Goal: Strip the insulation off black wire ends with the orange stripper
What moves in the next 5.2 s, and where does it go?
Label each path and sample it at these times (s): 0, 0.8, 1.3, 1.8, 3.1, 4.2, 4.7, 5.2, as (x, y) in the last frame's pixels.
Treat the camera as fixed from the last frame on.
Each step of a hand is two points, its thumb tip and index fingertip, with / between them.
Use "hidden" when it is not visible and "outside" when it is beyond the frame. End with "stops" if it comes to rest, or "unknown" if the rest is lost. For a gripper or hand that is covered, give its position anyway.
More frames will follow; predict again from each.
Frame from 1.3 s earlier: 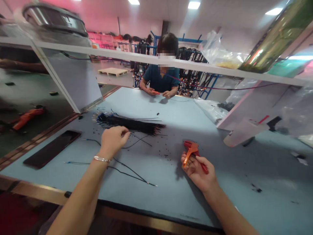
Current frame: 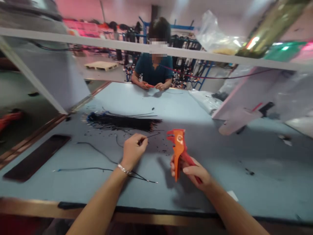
orange wire stripper: (179, 148) (178, 147) (177, 147) (172, 149) (180, 147) (176, 148) (184, 144) (188, 142)
single black wire: (128, 145) (142, 147) (143, 150) (146, 149) (147, 150) (145, 149) (143, 148) (141, 147)
left hand: (146, 139)/(148, 142) (158, 147)/(159, 149) (160, 151)/(161, 153) (161, 152)/(163, 153) (163, 152)/(165, 153) (162, 150)/(162, 153) (160, 147)/(159, 150) (158, 145)/(158, 149)
right hand: (185, 172)/(175, 162) (178, 172)/(171, 156) (178, 171)/(171, 157) (174, 168)/(172, 154) (181, 168)/(177, 162) (176, 166)/(176, 163) (185, 164)/(178, 155) (187, 162)/(180, 152)

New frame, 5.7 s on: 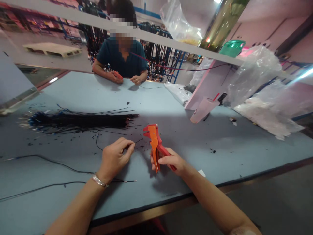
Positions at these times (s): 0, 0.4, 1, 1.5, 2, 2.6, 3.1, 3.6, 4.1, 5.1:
orange wire stripper: (155, 143) (153, 146) (150, 146) stops
single black wire: (112, 150) (111, 150) (117, 153) (120, 153) (120, 153) (120, 153) (120, 154) (121, 154) (120, 155) (120, 160)
left hand: (133, 144)/(134, 147) (130, 143)/(131, 145) (137, 147)/(137, 151) (140, 150)/(140, 154) (140, 150)/(140, 153) (140, 149)/(140, 152) (140, 148)/(140, 152) (140, 148)/(140, 153) (141, 152)/(138, 158) (146, 151)/(145, 158)
right hand: (159, 162)/(152, 156) (157, 167)/(150, 160) (155, 169)/(147, 160) (151, 168)/(150, 163) (150, 167)/(151, 163) (151, 166)/(151, 162) (152, 164)/(152, 161) (156, 162)/(152, 159) (158, 162)/(153, 159) (158, 162)/(149, 156)

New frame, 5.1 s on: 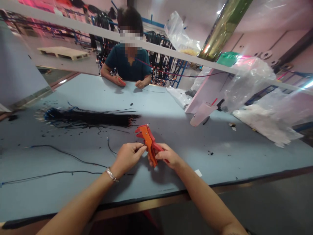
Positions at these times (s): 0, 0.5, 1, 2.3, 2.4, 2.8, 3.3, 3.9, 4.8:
orange wire stripper: (149, 142) (158, 136) (156, 138) (149, 142) (149, 142) (147, 142) (148, 143) (159, 134) (171, 133)
single black wire: (122, 155) (120, 153) (119, 151) (122, 152) (122, 152) (122, 151) (122, 151) (115, 148) (116, 147)
left hand: (146, 148)/(146, 155) (140, 141)/(143, 144) (139, 141)/(142, 141) (141, 147)/(140, 155) (141, 147)/(140, 155) (142, 146)/(143, 153) (142, 146)/(141, 154) (134, 140)/(136, 142) (132, 140)/(135, 141)
right hand: (157, 159)/(149, 153) (162, 155)/(154, 146) (160, 158)/(154, 148) (155, 162)/(148, 153) (154, 163)/(148, 152) (152, 163)/(149, 155) (152, 162)/(151, 156) (160, 151)/(158, 144) (171, 145)/(171, 141)

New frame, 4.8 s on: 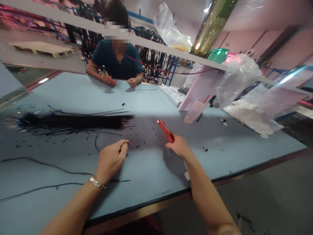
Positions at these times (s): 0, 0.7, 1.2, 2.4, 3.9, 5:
orange wire stripper: (166, 132) (148, 145) (147, 148) (151, 148) stops
single black wire: (108, 153) (107, 151) (108, 151) (111, 148) (109, 146) (110, 144)
right hand: (167, 144)/(167, 140) (155, 165)/(148, 157) (153, 169)/(146, 160) (158, 168)/(149, 162) (155, 162)/(152, 159) (159, 165)/(150, 161)

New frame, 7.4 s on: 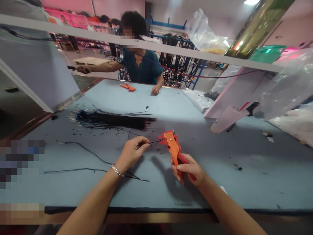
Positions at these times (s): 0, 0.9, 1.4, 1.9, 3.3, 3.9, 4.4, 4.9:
orange wire stripper: (175, 149) (173, 148) (177, 144) (189, 139) (170, 144) (164, 139) (161, 138) (174, 133)
single black wire: (135, 143) (134, 144) (138, 143) (133, 144) (145, 156) (147, 154) (146, 154) (143, 148)
left hand: (149, 144)/(149, 145) (148, 145)/(148, 148) (151, 144)/(151, 148) (146, 140)/(145, 142) (168, 158)/(168, 153) (167, 154)/(167, 153) (165, 153)/(164, 151) (160, 147)/(156, 143)
right hand: (177, 168)/(172, 164) (176, 164)/(172, 162) (186, 156)/(178, 155) (194, 150)/(186, 146) (169, 163)/(163, 150) (172, 152)/(168, 140) (160, 157)/(174, 134) (174, 152)/(182, 132)

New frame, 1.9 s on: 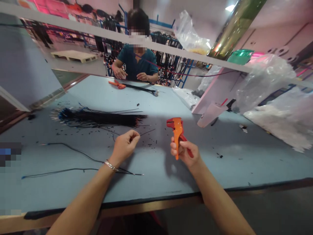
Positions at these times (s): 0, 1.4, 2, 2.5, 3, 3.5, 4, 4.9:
orange wire stripper: (178, 133) (160, 139) (154, 135) (151, 133) (164, 129) (164, 133) (163, 134) (163, 135)
single black wire: (124, 142) (136, 152) (138, 150) (138, 150) (134, 144) (124, 137) (124, 138) (123, 140)
left hand: (137, 136)/(136, 139) (158, 152)/(158, 147) (157, 148)/(158, 148) (155, 147)/(154, 146) (151, 143)/(147, 139) (135, 134)/(134, 139) (136, 135)/(136, 139) (137, 137)/(137, 140)
right hand: (181, 142)/(174, 139) (160, 157)/(154, 145) (162, 146)/(158, 135) (151, 152)/(164, 129) (164, 147)/(171, 128) (169, 150)/(169, 134) (168, 152)/(166, 136) (169, 151)/(166, 140)

